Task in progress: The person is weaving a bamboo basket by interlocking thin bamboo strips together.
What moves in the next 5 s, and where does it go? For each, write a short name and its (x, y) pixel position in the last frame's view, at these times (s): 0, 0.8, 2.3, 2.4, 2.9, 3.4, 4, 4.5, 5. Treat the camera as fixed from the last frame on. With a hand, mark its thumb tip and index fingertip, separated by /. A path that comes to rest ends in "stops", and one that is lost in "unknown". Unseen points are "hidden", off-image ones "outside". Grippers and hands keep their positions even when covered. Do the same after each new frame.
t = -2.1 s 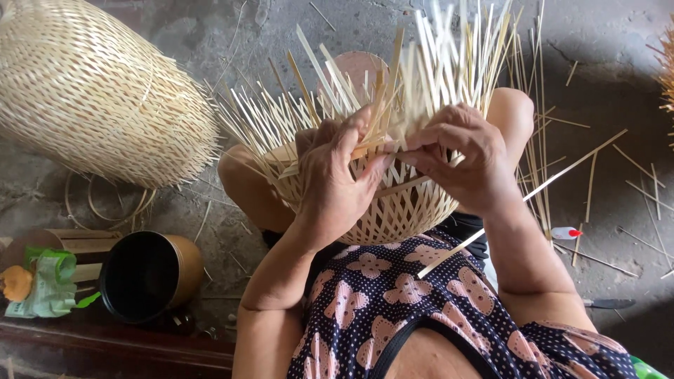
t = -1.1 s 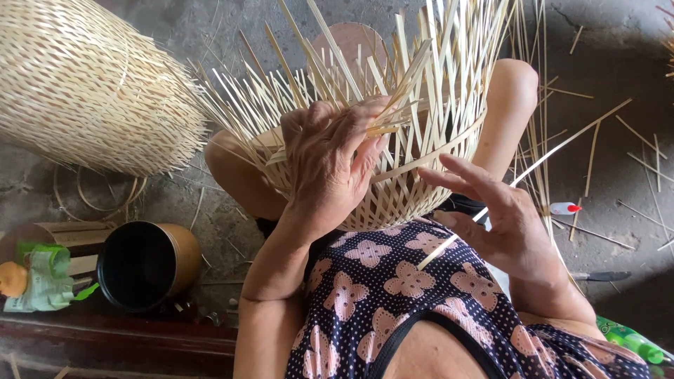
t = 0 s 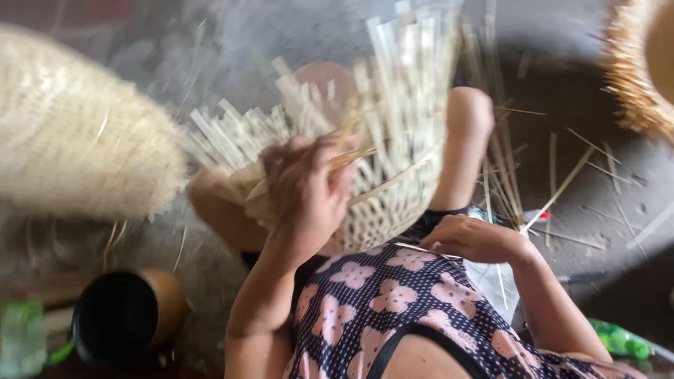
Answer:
unfinished open-weave bamboo basket: (353, 168) (354, 178) (350, 186) (350, 186) (347, 191) (348, 184) (342, 185) (350, 177) (347, 180)
long thin bamboo strip: (523, 228) (488, 223) (464, 218) (466, 220) (411, 169) (457, 181) (389, 178) (363, 175) (350, 176)
left hand: (358, 162)/(349, 141) (369, 170)/(358, 155) (362, 175)/(346, 144) (362, 174)/(337, 142) (365, 179)/(352, 155) (366, 177)/(355, 156) (272, 169)/(257, 154) (255, 171)/(257, 149) (308, 191)/(266, 142)
right hand: (437, 246)/(424, 241) (421, 175)/(407, 152) (431, 146)/(410, 137) (429, 149)/(412, 139) (409, 129)/(398, 114) (398, 135)/(377, 122) (390, 144)/(393, 145) (419, 128)/(423, 124) (421, 129)/(426, 125)

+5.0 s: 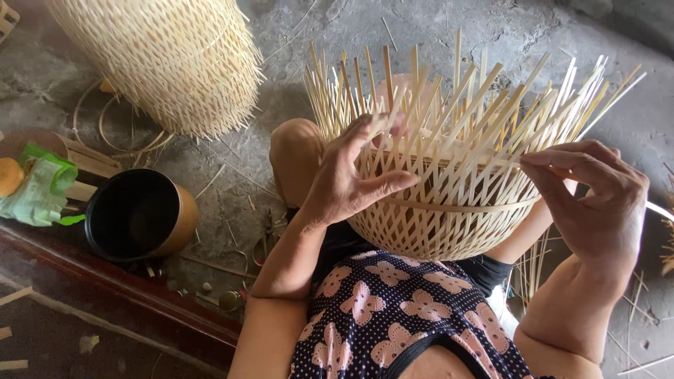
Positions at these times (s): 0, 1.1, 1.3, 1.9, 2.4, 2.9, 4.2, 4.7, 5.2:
unfinished open-weave bamboo basket: (440, 177) (448, 176) (461, 173) (441, 179) (441, 183) (440, 181) (444, 182) (444, 177) (443, 183)
long thin bamboo strip: (516, 160) (522, 175) (521, 169) (517, 165) (514, 166) (504, 160) (514, 170) (509, 165) (549, 182)
left hand: (406, 170)/(394, 110) (387, 155)/(374, 140) (380, 150)/(367, 126) (351, 159)/(338, 127) (349, 163)/(338, 133) (372, 178)/(363, 156) (414, 186)/(418, 163) (425, 174)/(421, 157) (419, 180)/(410, 164)
right hand: (525, 163)/(532, 161) (519, 178)/(519, 172) (516, 174)/(518, 165) (522, 173)/(529, 171) (526, 174)/(534, 171) (515, 169)/(522, 162) (505, 176)/(525, 162) (482, 149)/(495, 147) (458, 163)/(462, 149)

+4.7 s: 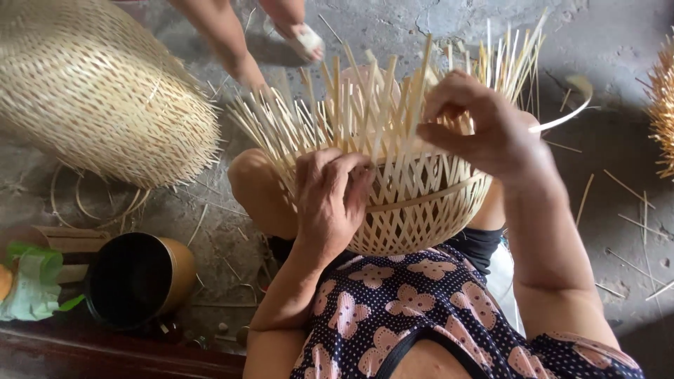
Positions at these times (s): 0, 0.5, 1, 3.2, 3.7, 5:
unfinished open-weave bamboo basket: (390, 171) (392, 175) (384, 167) (405, 170) stops
long thin bamboo strip: (448, 142) (494, 148) (452, 142) (454, 145) (463, 143) (468, 138)
left hand: (372, 171)/(360, 158) (369, 178)/(356, 165) (364, 166)/(352, 159) (348, 173)/(341, 166) (334, 171)/(330, 167) (324, 169)/(318, 162)
right hand: (419, 133)/(430, 128) (400, 153)/(401, 137) (401, 141)/(404, 122) outside (483, 122)/(486, 119) (470, 137)/(476, 134)

